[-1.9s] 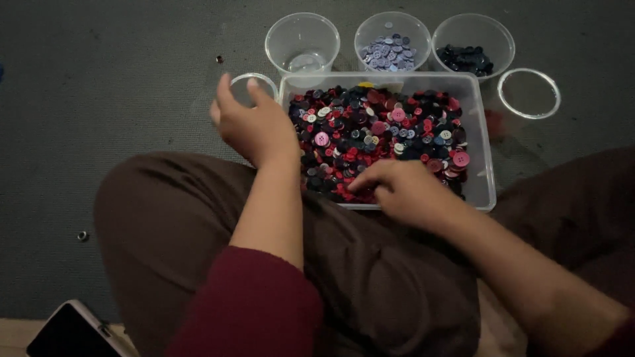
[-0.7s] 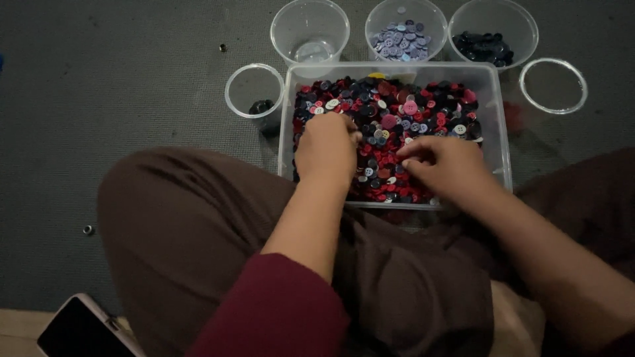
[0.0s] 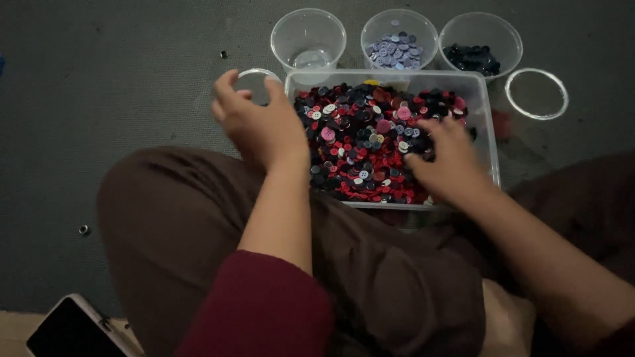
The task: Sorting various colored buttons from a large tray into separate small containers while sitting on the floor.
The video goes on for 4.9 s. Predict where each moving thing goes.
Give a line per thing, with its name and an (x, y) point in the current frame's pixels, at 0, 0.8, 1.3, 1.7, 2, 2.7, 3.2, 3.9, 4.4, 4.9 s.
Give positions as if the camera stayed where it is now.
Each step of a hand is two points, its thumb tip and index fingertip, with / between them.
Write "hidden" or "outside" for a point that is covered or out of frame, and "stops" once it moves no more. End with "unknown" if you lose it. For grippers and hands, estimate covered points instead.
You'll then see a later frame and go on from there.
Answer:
left hand: (268, 84)/(239, 76) (354, 136)/(325, 107) (350, 121)/(327, 105) (364, 137)/(346, 109) (370, 137)/(367, 129) (402, 155)/(397, 144) (388, 126)/(380, 116) (254, 81)/(235, 69) (348, 113)/(339, 91) (371, 146)/(372, 134)
right hand: (407, 162)/(416, 125) (421, 137)/(427, 101) (388, 178)/(363, 163) (409, 138)/(407, 122) (412, 150)/(413, 140) (451, 137)/(440, 146) (416, 149)/(414, 138) (284, 74)/(279, 60) (399, 150)/(401, 140) (378, 141)/(379, 133)

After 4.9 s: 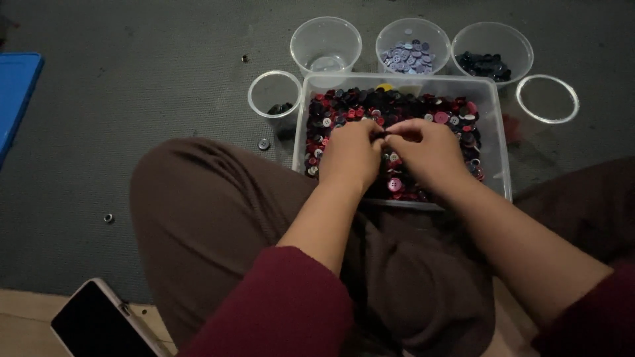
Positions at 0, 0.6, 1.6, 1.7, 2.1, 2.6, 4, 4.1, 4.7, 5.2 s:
dark grey round button: (263, 144) hidden hidden hidden hidden (259, 82) hidden hidden hidden hidden
dark grey round button: (380, 135) (274, 82) hidden hidden hidden hidden hidden hidden hidden hidden
small dark button: hidden hidden hidden hidden hidden hidden (322, 80) (286, 73) hidden hidden
left hand: (380, 147)/(381, 135) (282, 88)/(273, 85) (260, 143)/(258, 144) (254, 143)/(252, 148) (238, 131)/(232, 124) (257, 94)/(255, 84) (318, 90)/(318, 93) (287, 87)/(287, 87) (353, 100)/(343, 92) (307, 82)/(306, 87)
right hand: (387, 143)/(388, 135) (400, 154)/(398, 142) (400, 157)/(398, 147) (400, 157)/(398, 147) (402, 157)/(399, 146) (429, 150)/(427, 134) (409, 121)/(404, 110) (406, 125)/(400, 113) (416, 136)/(421, 120) (396, 128)/(394, 109)

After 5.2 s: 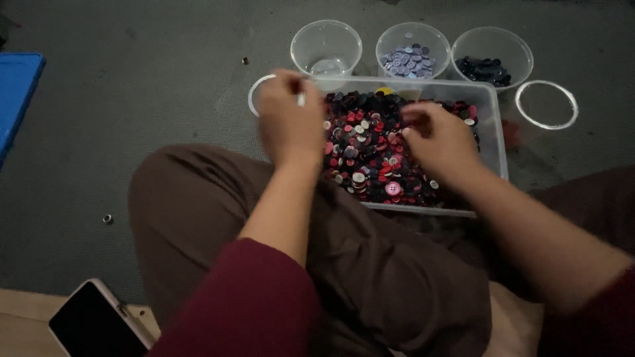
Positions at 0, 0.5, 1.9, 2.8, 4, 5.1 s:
left hand: (313, 88)/(312, 92) (300, 99)/(285, 69) (378, 95)/(369, 90) (366, 106)/(359, 88) (370, 117)/(367, 104) (391, 126)/(390, 118)
right hand: (401, 135)/(400, 115) (359, 185)/(347, 162) (438, 150)/(440, 133) (454, 131)/(448, 127) (426, 157)/(407, 143) (433, 140)/(434, 134)

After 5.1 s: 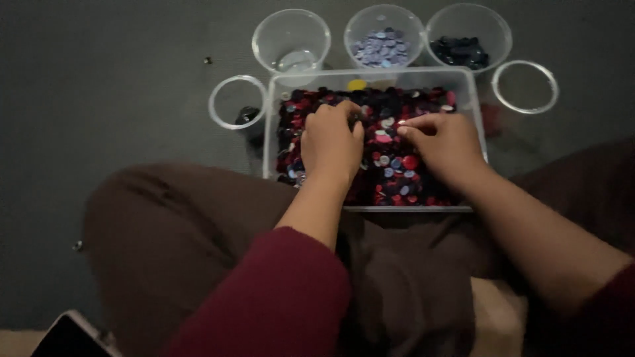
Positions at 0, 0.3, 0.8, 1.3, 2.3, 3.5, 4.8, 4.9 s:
left hand: (357, 128)/(357, 118) (375, 127)/(373, 118) (297, 94)/(291, 99) (376, 152)/(370, 138) (280, 118)/(246, 104) (339, 144)/(334, 123) (313, 130)/(308, 113) (332, 139)/(333, 126)
right hand: (404, 137)/(405, 129) (419, 151)/(417, 135) (404, 156)/(410, 144) (397, 153)/(394, 149) (404, 183)/(401, 182) (399, 181)/(393, 187) (378, 154)/(364, 140) (375, 160)/(360, 145)

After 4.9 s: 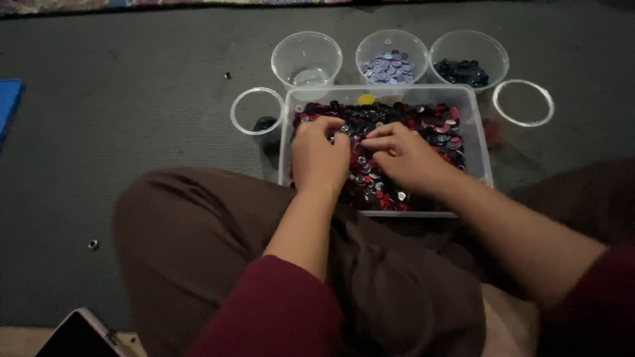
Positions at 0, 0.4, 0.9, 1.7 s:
left hand: (340, 138)/(341, 127) (324, 118)/(325, 115) (339, 124)/(315, 111) (322, 144)/(305, 137)
right hand: (380, 160)/(366, 146) (396, 172)/(379, 149) (421, 184)/(418, 164) (423, 182)/(415, 164)

